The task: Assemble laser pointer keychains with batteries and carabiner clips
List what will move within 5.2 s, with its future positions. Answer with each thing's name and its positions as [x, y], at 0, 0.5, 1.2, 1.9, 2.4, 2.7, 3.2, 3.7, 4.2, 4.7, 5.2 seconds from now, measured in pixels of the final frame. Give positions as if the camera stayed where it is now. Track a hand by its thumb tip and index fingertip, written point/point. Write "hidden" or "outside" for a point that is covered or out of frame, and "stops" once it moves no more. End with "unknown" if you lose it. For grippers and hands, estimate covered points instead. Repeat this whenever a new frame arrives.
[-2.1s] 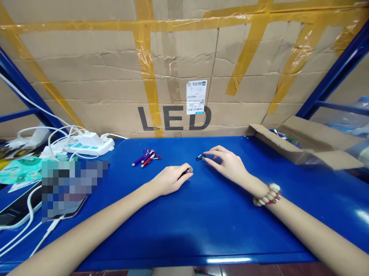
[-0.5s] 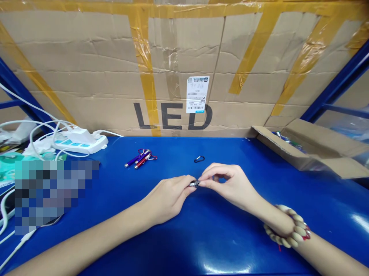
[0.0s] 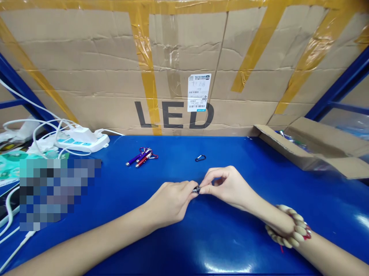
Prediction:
black laser pointer body: [193, 190] [195, 182] [194, 185] [192, 187] [193, 185] [192, 185] [193, 192] [192, 192] [191, 188] [193, 186] [195, 193]
small metal end cap: [198, 189] [201, 180] [200, 185] [198, 187] [198, 184] [199, 185] [200, 192] [197, 192] [198, 188] [200, 186] [201, 193]
left hand: [194, 193]/[196, 196] [196, 185]/[203, 179] [197, 186]/[202, 192] [194, 188]/[199, 191] [193, 187]/[203, 183] [194, 185]/[200, 191] [195, 193]/[199, 198] [193, 193]/[195, 198] [195, 189]/[201, 190] [196, 189]/[201, 189] [195, 194]/[202, 199]
right hand: [196, 191]/[201, 191] [200, 182]/[204, 188] [206, 184]/[202, 185] [196, 187]/[200, 188] [195, 184]/[204, 193] [203, 187]/[201, 184] [199, 193]/[202, 194] [194, 193]/[196, 193] [195, 191]/[200, 191] [196, 188]/[201, 187] [203, 193]/[204, 201]

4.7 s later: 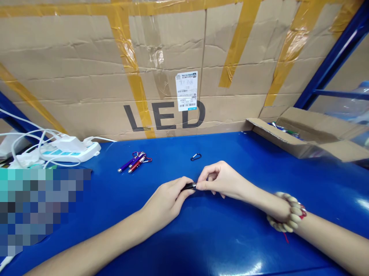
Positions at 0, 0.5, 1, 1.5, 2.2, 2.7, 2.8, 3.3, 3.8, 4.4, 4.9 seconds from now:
black laser pointer body: [188, 186] [191, 193] [190, 188] [182, 183] [186, 193] [189, 189] [186, 186] [183, 185] [183, 197] [185, 200] [183, 195]
small metal end cap: [195, 186] [197, 193] [193, 186] [192, 181] [194, 191] [194, 187] [193, 184] [193, 183] [191, 196] [191, 198] [192, 192]
left hand: [191, 189]/[196, 189] [190, 194]/[198, 199] [190, 190]/[197, 186] [187, 183]/[196, 184] [189, 192]/[191, 198] [189, 189]/[200, 186] [189, 187]/[199, 185] [190, 185]/[197, 189] [189, 198]/[189, 202] [185, 202]/[189, 209] [189, 197]/[189, 200]
right hand: [191, 188]/[197, 187] [198, 192]/[201, 201] [187, 183]/[201, 199] [197, 184]/[195, 181] [190, 192]/[196, 192] [190, 192]/[197, 195] [189, 190]/[195, 192] [198, 187]/[193, 184] [189, 198]/[195, 196] [185, 200]/[193, 201] [189, 194]/[195, 195]

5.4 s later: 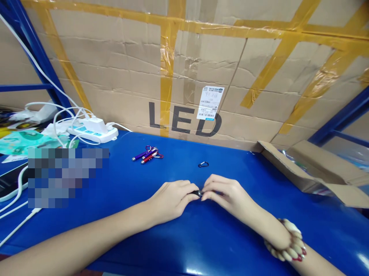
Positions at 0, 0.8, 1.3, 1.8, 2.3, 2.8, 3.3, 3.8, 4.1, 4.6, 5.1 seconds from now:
black laser pointer body: [195, 193] [196, 205] [193, 188] [192, 191] [194, 192] [196, 201] [193, 191] [189, 182] [183, 178] [184, 180] [186, 182]
small metal end cap: [201, 194] [200, 203] [198, 187] [200, 190] [201, 192] [199, 201] [200, 190] [202, 180] [213, 184] [232, 192] [232, 192]
left hand: [195, 194]/[199, 198] [190, 204]/[196, 205] [193, 192]/[196, 195] [195, 192]/[200, 198] [200, 194]/[200, 204] [194, 201]/[200, 204] [193, 192]/[201, 195] [195, 184]/[198, 186] [193, 177]/[191, 177] [194, 181]/[192, 178] [195, 181]/[194, 183]
right hand: [202, 194]/[202, 198] [200, 201]/[208, 219] [195, 188]/[201, 205] [197, 188]/[199, 205] [207, 191]/[208, 193] [205, 201]/[202, 210] [197, 190]/[201, 207] [205, 176]/[203, 192] [231, 172]/[241, 187] [277, 144]/[280, 162] unknown

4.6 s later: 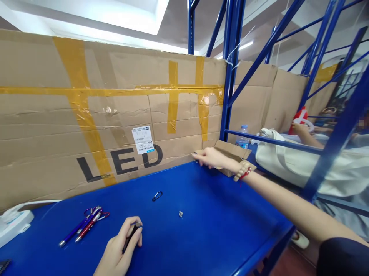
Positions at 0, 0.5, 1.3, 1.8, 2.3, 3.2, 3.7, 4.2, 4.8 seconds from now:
black laser pointer body: [130, 235] [132, 235] [133, 229] [136, 240] [140, 241] [139, 245] [141, 248] [141, 245] [141, 248]
small metal end cap: [180, 214] [180, 214] [145, 218] [153, 227] [157, 227] [157, 231] [159, 231] [159, 235] [156, 243]
left hand: [140, 228]/[141, 225] [141, 228]/[143, 229] [137, 227]/[144, 227] [142, 238]/[149, 234] [142, 245]/[147, 240] [145, 245]/[147, 238] [145, 248]/[146, 245] stops

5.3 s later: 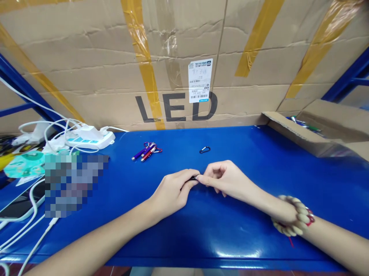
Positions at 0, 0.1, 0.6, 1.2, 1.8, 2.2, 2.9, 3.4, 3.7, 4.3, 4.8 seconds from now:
black laser pointer body: [191, 179] [192, 177] [193, 178] [194, 176] [194, 181] [195, 185] [194, 180] [194, 180] [194, 185] stops
small metal end cap: [197, 177] [198, 175] [199, 178] [200, 175] [201, 181] [202, 185] [200, 181] [201, 180] [202, 184] stops
left hand: [195, 179]/[203, 178] [194, 178]/[202, 178] [196, 179]/[203, 181] [194, 179]/[202, 179] [196, 184]/[202, 181] [196, 187]/[200, 187] [195, 183]/[201, 180] [196, 182]/[203, 178] [195, 187]/[199, 183] [194, 184]/[200, 179] [195, 185]/[196, 187]
right hand: [195, 180]/[204, 183] [199, 179]/[201, 174] [205, 177]/[200, 176] [205, 174]/[201, 175] [205, 178]/[204, 182] [208, 182]/[205, 185] [207, 177]/[204, 179] [209, 177]/[206, 178] [208, 180]/[205, 183] [198, 184]/[203, 186] [197, 186]/[202, 186]

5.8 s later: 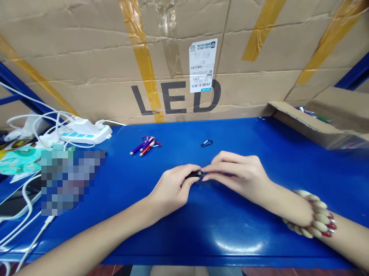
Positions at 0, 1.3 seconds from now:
black laser pointer body: [194, 174] [198, 182]
small metal end cap: [201, 173] [205, 181]
left hand: [196, 175]/[204, 172] [200, 184]/[209, 176]
right hand: [207, 174]/[203, 170] [201, 185]/[207, 186]

